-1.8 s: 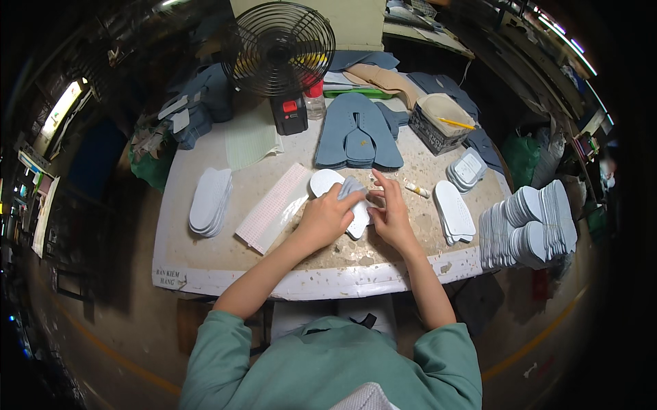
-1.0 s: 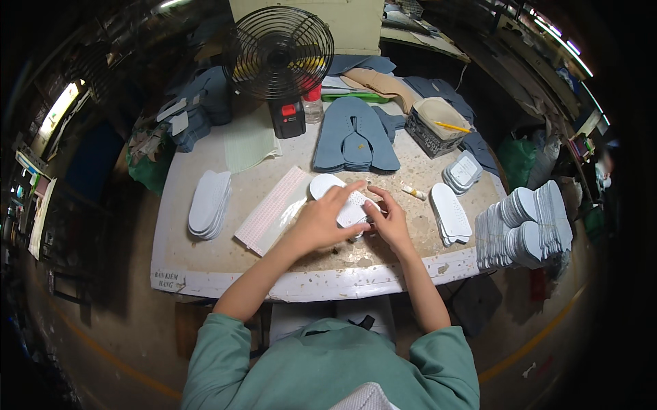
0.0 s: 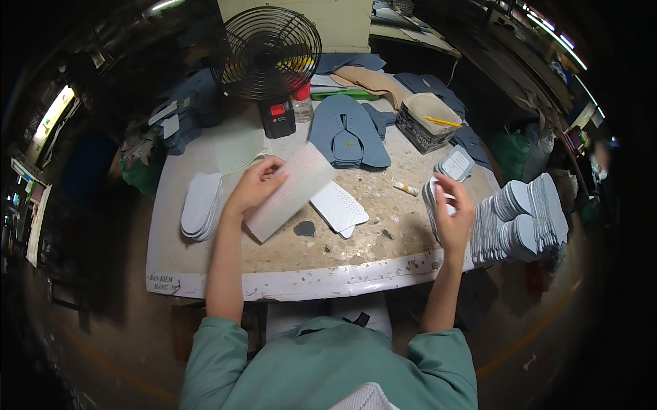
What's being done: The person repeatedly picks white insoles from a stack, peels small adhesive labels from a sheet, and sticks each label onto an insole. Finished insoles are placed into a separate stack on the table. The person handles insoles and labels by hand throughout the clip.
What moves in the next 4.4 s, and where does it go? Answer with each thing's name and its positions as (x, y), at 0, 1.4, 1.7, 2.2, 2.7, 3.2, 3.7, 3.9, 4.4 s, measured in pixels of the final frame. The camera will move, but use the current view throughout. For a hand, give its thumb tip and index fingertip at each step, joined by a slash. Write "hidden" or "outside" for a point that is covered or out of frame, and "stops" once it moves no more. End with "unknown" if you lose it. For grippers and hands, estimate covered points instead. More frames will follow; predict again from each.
pink label sheet: (289, 192) (300, 229) (300, 226) (266, 193) stops
left hand: (289, 176)/(288, 174) (319, 206)/(317, 208) (315, 202)/(312, 205) (323, 193)/(326, 185) (345, 220)/(347, 207) (348, 224)/(351, 203) (343, 219)/(343, 205) (351, 229)/(348, 208) (347, 220)/(347, 202)
right hand: (436, 189)/(435, 178) (337, 201)/(334, 192) (338, 197)/(336, 180) (352, 221)/(351, 216) (365, 206)/(366, 202) (365, 205)/(365, 200) (353, 217)/(353, 210) (372, 203)/(374, 193) (366, 208)/(368, 186)

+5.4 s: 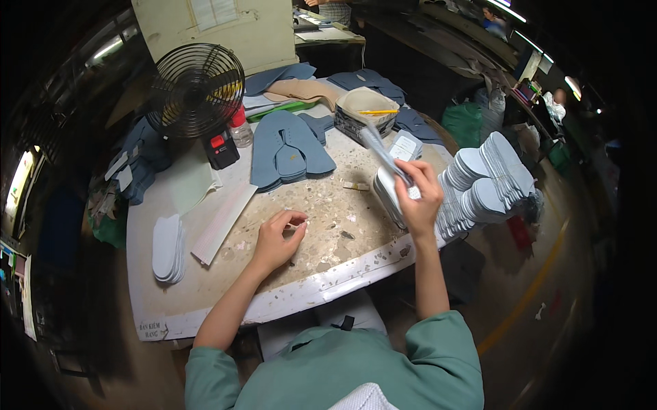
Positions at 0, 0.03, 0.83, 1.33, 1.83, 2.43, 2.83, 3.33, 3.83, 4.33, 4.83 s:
small bunch of white insoles: (388, 160) (397, 158) (396, 190) hidden hidden hidden hidden hidden hidden hidden hidden
thick stack of white insoles: (390, 199) (390, 199) (398, 197) (328, 207) (316, 225) (293, 211) (285, 212) (254, 188) (251, 184) (256, 188) (260, 190)
left hand: (303, 226)/(303, 218) (303, 227)/(304, 219) (302, 225)/(303, 222) (302, 231)/(284, 184) (312, 243)/(303, 201) (293, 233)/(281, 202) (287, 234)/(272, 203) (257, 192)/(262, 184) (254, 186)/(270, 177) (261, 186)/(280, 174) (262, 188)/(288, 174)
right hand: (392, 183)/(390, 167) (408, 183)/(406, 166) (398, 193)/(416, 179) (345, 224)/(341, 175) (379, 195)/(359, 184) (316, 156)/(311, 152) (298, 155)/(299, 152) (293, 157)/(295, 159) (293, 175)/(292, 178) (309, 153)/(301, 157) (306, 163)/(298, 161)

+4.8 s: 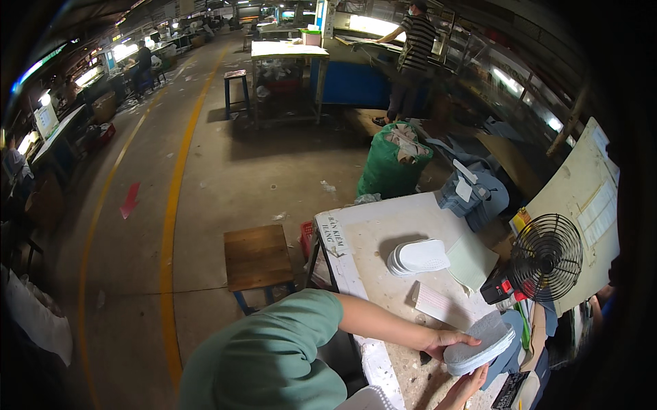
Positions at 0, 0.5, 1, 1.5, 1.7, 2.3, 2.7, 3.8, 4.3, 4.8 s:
thick stack of white insoles: (479, 344) (481, 342) (482, 344) (443, 374) (442, 371) (452, 353) (444, 353) hidden hidden hidden
stack of white insoles: (418, 257) (418, 257) (418, 257) (418, 257) (418, 257) (418, 257) (418, 257) (418, 257) (422, 258) (462, 359)
left hand: (478, 343)/(482, 356) (481, 346)/(486, 353) (482, 341)/(486, 354) (430, 384)/(445, 366) (446, 372)/(442, 371) (441, 358)/(462, 341) (438, 355)/(462, 339) (424, 232)/(418, 219) (415, 260)/(411, 241) (437, 353)/(469, 338)
right hand: (484, 362)/(484, 353) (489, 371)/(492, 361) (500, 385)/(505, 359) (452, 387)/(498, 351) (447, 389)/(470, 369) (461, 368)/(482, 346) (440, 370)/(470, 345) unknown

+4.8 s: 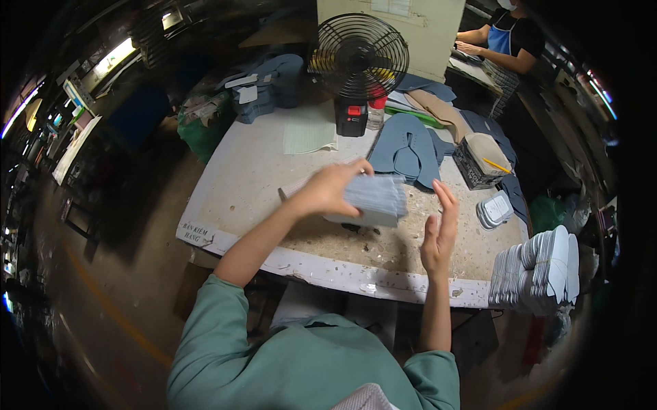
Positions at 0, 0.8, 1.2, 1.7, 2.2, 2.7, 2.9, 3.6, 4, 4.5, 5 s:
pink label sheet: (292, 192) (333, 176) (325, 179) (339, 198) (350, 207) (344, 211) (343, 213) (342, 217) (346, 211) (340, 219) (339, 203)
stack of white insoles: (368, 200) (380, 208) (381, 208) (393, 200) stops
left hand: (355, 214)/(365, 176) (317, 191)/(305, 164) (304, 181)/(300, 173) (314, 182)/(315, 178) (353, 194)/(352, 194) (353, 196)/(350, 196) (355, 198)/(353, 198) (354, 201)/(356, 201) (348, 202)/(345, 201) (347, 205)/(352, 203) (342, 186)/(340, 189)
right hand: (429, 213)/(434, 185) (375, 211)/(395, 183) (381, 204)/(394, 195) (384, 190)/(379, 178) (383, 193)/(383, 191) (378, 198)/(382, 190) (376, 199)/(377, 187) (375, 201)/(373, 174) (387, 199)/(376, 166) (372, 210)/(353, 184) (384, 190)/(394, 161)

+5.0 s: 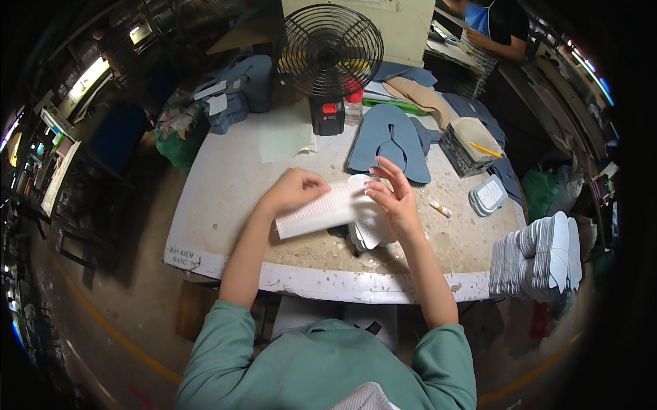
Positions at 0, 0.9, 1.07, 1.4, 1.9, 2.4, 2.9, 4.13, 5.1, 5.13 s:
pink label sheet: (323, 209) (309, 182) stops
left hand: (325, 190)/(324, 193) (380, 242)/(379, 223) (377, 240)/(377, 223) (357, 214)/(376, 207) (369, 233)/(376, 213) (367, 221)/(376, 208) (375, 240)/(378, 216) (371, 242)/(376, 217) (377, 243)/(380, 219) (377, 243)/(381, 219)
right hand: (369, 192)/(377, 159) (396, 223)/(399, 220) (396, 218)/(399, 217) (387, 230)/(390, 225) (405, 221)/(409, 194) (396, 222)/(400, 197) (400, 220)/(402, 209) (400, 217)/(411, 194) (394, 226)/(396, 211) (394, 227)/(396, 212)

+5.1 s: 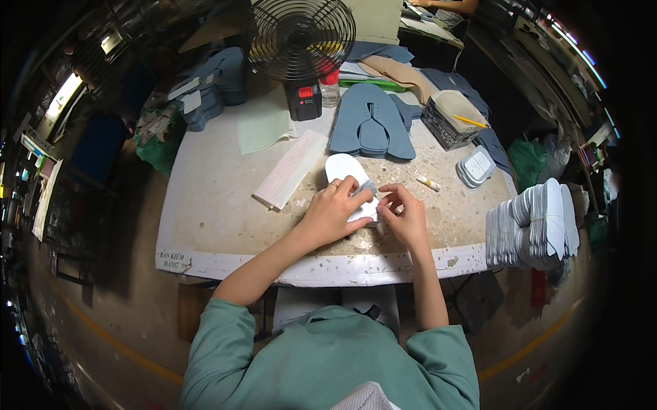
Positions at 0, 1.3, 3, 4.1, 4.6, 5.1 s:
pink label sheet: (292, 168) (292, 168) (332, 185) (325, 201) (326, 206) (329, 210)
small bunch of white insoles: (353, 183) (355, 191) (416, 201) stops
left hand: (367, 224)/(368, 199) (352, 218)/(363, 184) (316, 185)/(311, 176) (324, 186)/(322, 185) (325, 188)/(326, 187) (327, 193)/(329, 191)
right hand: (382, 206)/(383, 190) (389, 191)/(383, 181) unknown

